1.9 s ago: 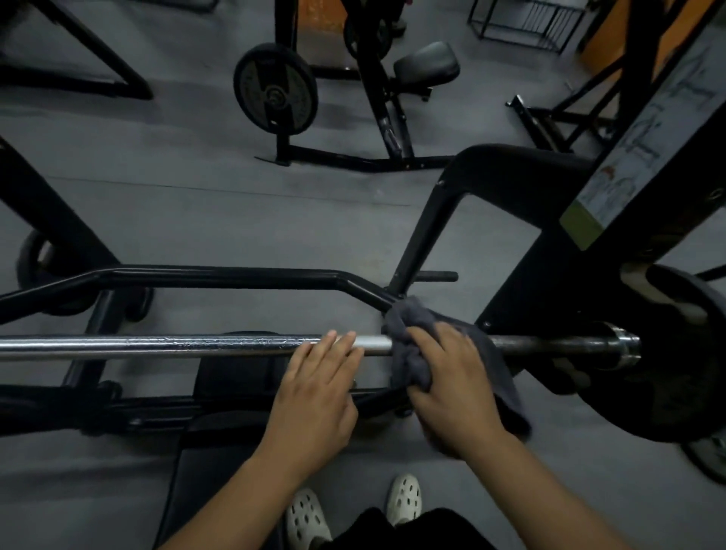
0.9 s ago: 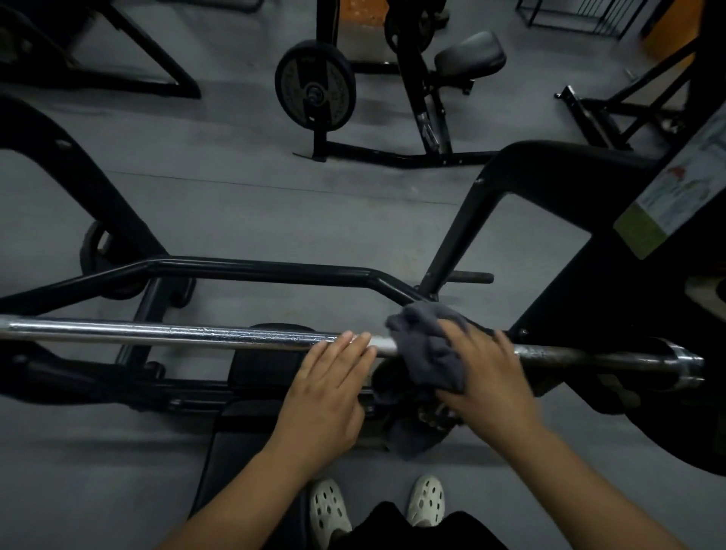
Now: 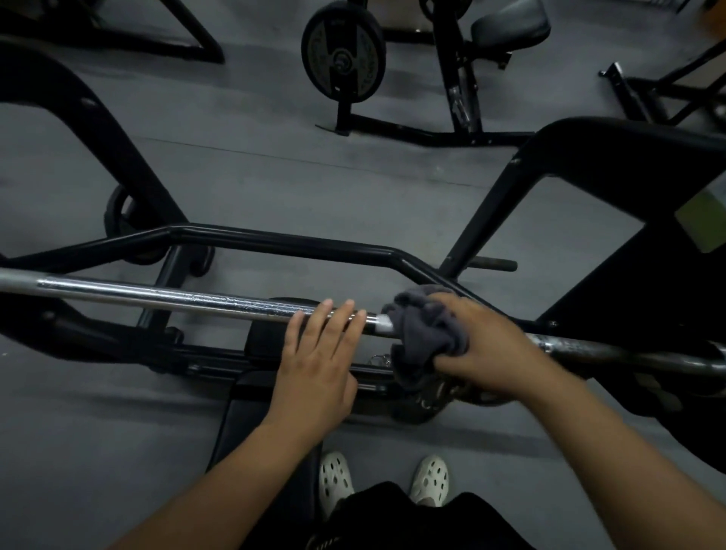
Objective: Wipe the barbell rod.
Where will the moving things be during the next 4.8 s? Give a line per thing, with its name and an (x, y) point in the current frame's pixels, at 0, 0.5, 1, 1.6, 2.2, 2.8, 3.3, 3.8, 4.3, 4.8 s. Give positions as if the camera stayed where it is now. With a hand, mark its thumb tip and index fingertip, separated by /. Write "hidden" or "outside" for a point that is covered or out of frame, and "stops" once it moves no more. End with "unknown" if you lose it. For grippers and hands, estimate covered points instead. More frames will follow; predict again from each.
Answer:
dark gray towel: (429, 340) (413, 326) (403, 339) (405, 315) (415, 355) (436, 327) (424, 329) (381, 325) (353, 333) (350, 356)
left hand: (340, 375)/(354, 314) (344, 377)/(352, 315) (344, 373)/(348, 310) (344, 375)/(348, 312) (361, 369)/(358, 312) (375, 373)/(373, 313) (360, 370)/(357, 308) (319, 375)/(318, 306) (293, 365)/(301, 302) (296, 369)/(298, 300)
right hand: (432, 364)/(418, 302) (395, 357)/(394, 305) (387, 347)/(384, 308) (386, 338)/(380, 302) (407, 340)/(399, 304) (440, 367)/(436, 313) (416, 349)/(414, 309) (354, 341)/(355, 300) (336, 334)/(332, 313) (330, 333)/(330, 316)

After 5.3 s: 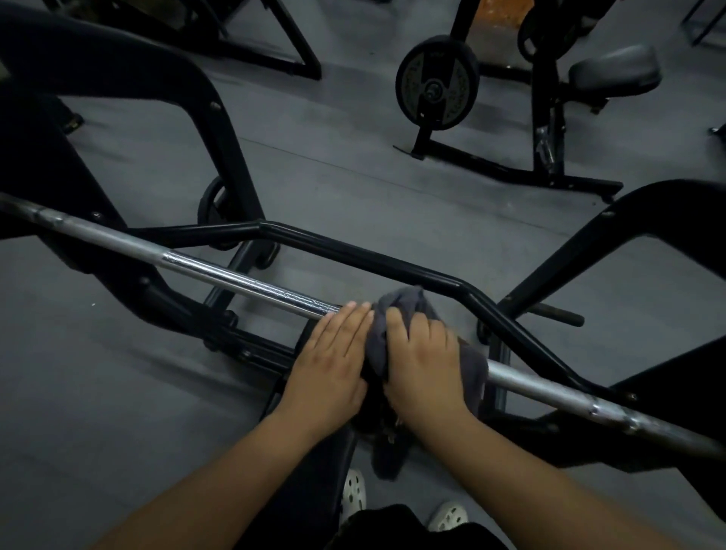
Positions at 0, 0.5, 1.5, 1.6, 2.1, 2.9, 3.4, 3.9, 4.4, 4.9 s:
dark gray towel: (411, 357) (398, 337) (384, 361) (375, 382) (370, 347) (357, 325) (331, 344) (320, 330) (329, 326) (302, 320)
left hand: (352, 374)/(365, 312) (325, 358)/(347, 302) (307, 352)/(324, 294) (305, 351)/(322, 293) (291, 346)/(305, 286) (297, 346)/(303, 286) (266, 340)/(279, 278) (267, 346)/(280, 278) (256, 339)/(273, 275) (241, 333)/(251, 266)
right hand: (395, 366)/(397, 322) (383, 359)/(383, 318) (375, 341)/(376, 332) (377, 349)/(379, 316) (361, 360)/(356, 311) (337, 354)/(335, 304) (294, 314)/(317, 303) (316, 329)/(317, 295) (331, 347)/(314, 302) (311, 320)/(298, 275)

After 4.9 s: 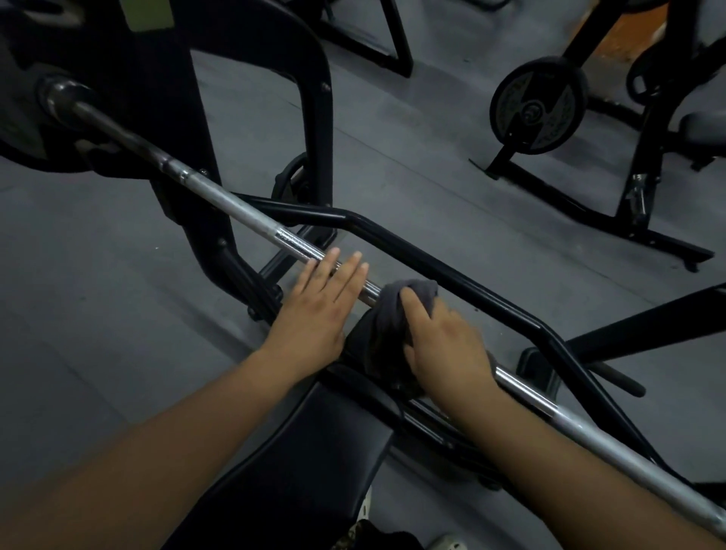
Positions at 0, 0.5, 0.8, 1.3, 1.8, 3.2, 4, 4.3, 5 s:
dark gray towel: (399, 331) (387, 333) (399, 328) (376, 323) (366, 326) (341, 269) (334, 259) (327, 261) (296, 257)
left hand: (330, 326)/(359, 263) (335, 328)/(359, 264) (336, 327)/(360, 263) (316, 306)/(344, 250) (304, 307)/(335, 250) (263, 293)/(294, 227) (261, 290)/(292, 225) (264, 299)/(293, 229) (222, 254)/(263, 205)
right hand: (408, 332)/(406, 284) (383, 321)/(386, 288) (388, 321)/(386, 280) (386, 327)/(382, 274) (381, 321)/(382, 273) (337, 291)/(320, 235) (330, 280)/(317, 231) (324, 284)/(315, 234) (281, 260)/(287, 223)

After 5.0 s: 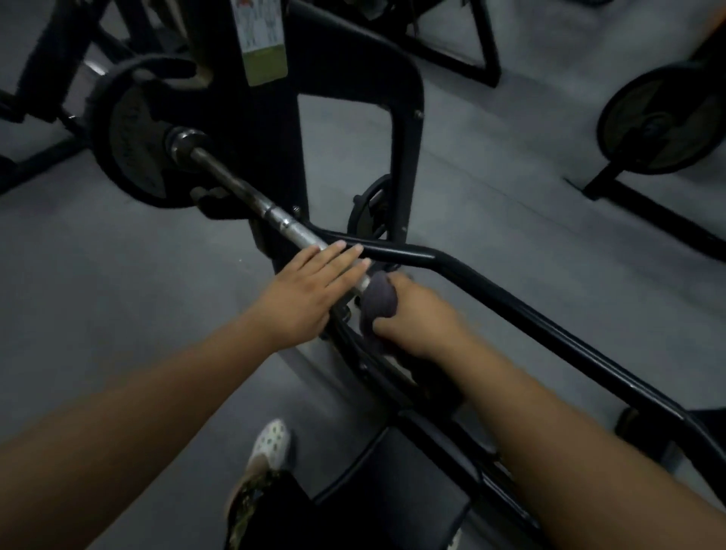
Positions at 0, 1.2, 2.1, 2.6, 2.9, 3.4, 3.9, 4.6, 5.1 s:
dark gray towel: (391, 320) (376, 306) (352, 281) (325, 286) (328, 256) (291, 251) (292, 232) (311, 242) (210, 194)
left hand: (315, 308)/(359, 259) (286, 296)/(323, 252) (274, 272)/(301, 222) (257, 254)/(282, 206) (242, 250)/(263, 201) (215, 223)/(239, 182) (236, 233)/(255, 191) (207, 234)/(227, 189) (186, 218)/(191, 170)
right hand: (377, 323)/(383, 279) (356, 310)/(376, 266) (316, 263)/(336, 232) (304, 272)/(315, 231) (287, 235)/(300, 209) (250, 217)/(264, 200) (275, 237)/(279, 195) (275, 251)/(271, 207) (205, 184)/(179, 154)

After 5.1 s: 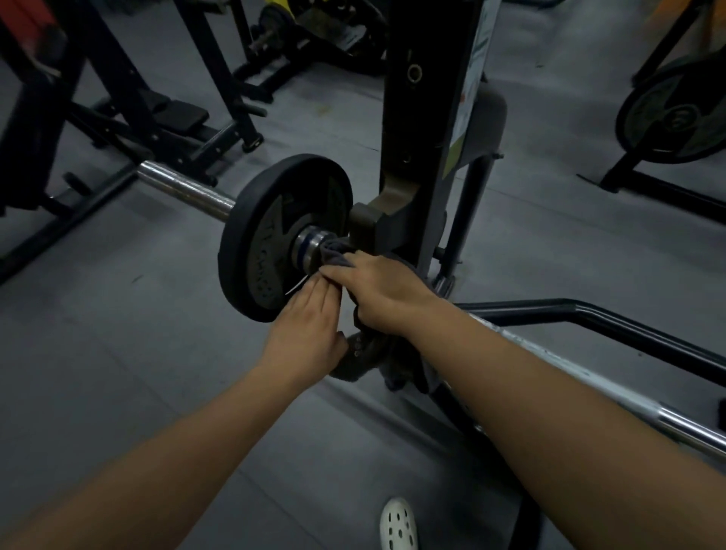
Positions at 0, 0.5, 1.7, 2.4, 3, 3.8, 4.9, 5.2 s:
dark gray towel: (369, 306) (453, 335) outside outside (668, 437) (568, 382) (494, 332) (483, 328)
left hand: (337, 337)/(331, 278) (399, 359)/(411, 299) (539, 412)/(556, 346) (571, 435)/(616, 372) (521, 406)/(558, 345) (471, 373)/(501, 301) (377, 338)/(415, 292) (380, 344)/(417, 293)
right hand: (362, 296)/(322, 265) (456, 349)/(462, 300) (668, 434)/(675, 409) (677, 458)/(685, 408) (581, 398)/(592, 366) (540, 373)/(541, 321) (471, 347)/(474, 306) (464, 364)/(473, 310)

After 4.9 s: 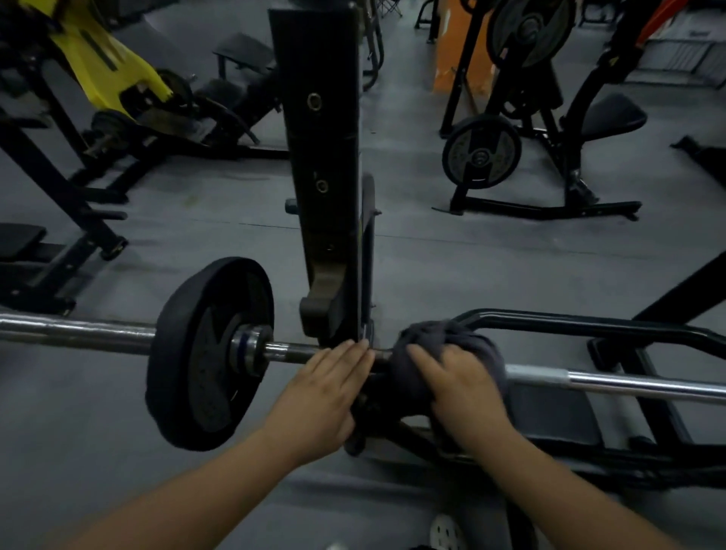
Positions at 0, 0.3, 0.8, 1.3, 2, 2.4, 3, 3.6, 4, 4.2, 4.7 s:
dark gray towel: (440, 363) (430, 363) (486, 380) (600, 401) (686, 403) (710, 402) outside outside outside (690, 405) (648, 410)
left hand: (347, 412)/(365, 354) (350, 417)/(366, 354) (369, 429)/(388, 365) (479, 419)/(494, 359) (591, 426)/(618, 366) (600, 429)/(621, 371) (684, 425)/outside outside (660, 412)/(665, 353) (601, 405)/(609, 343) (560, 387)/(550, 370)
right hand: (427, 384)/(417, 347) (427, 402)/(416, 351) (515, 410)/(507, 357) (626, 418)/(624, 367) (681, 432)/(694, 377) (704, 432)/(723, 380) outside outside (693, 373)/(679, 378) (712, 375)/(710, 383) (647, 365)/(647, 378)

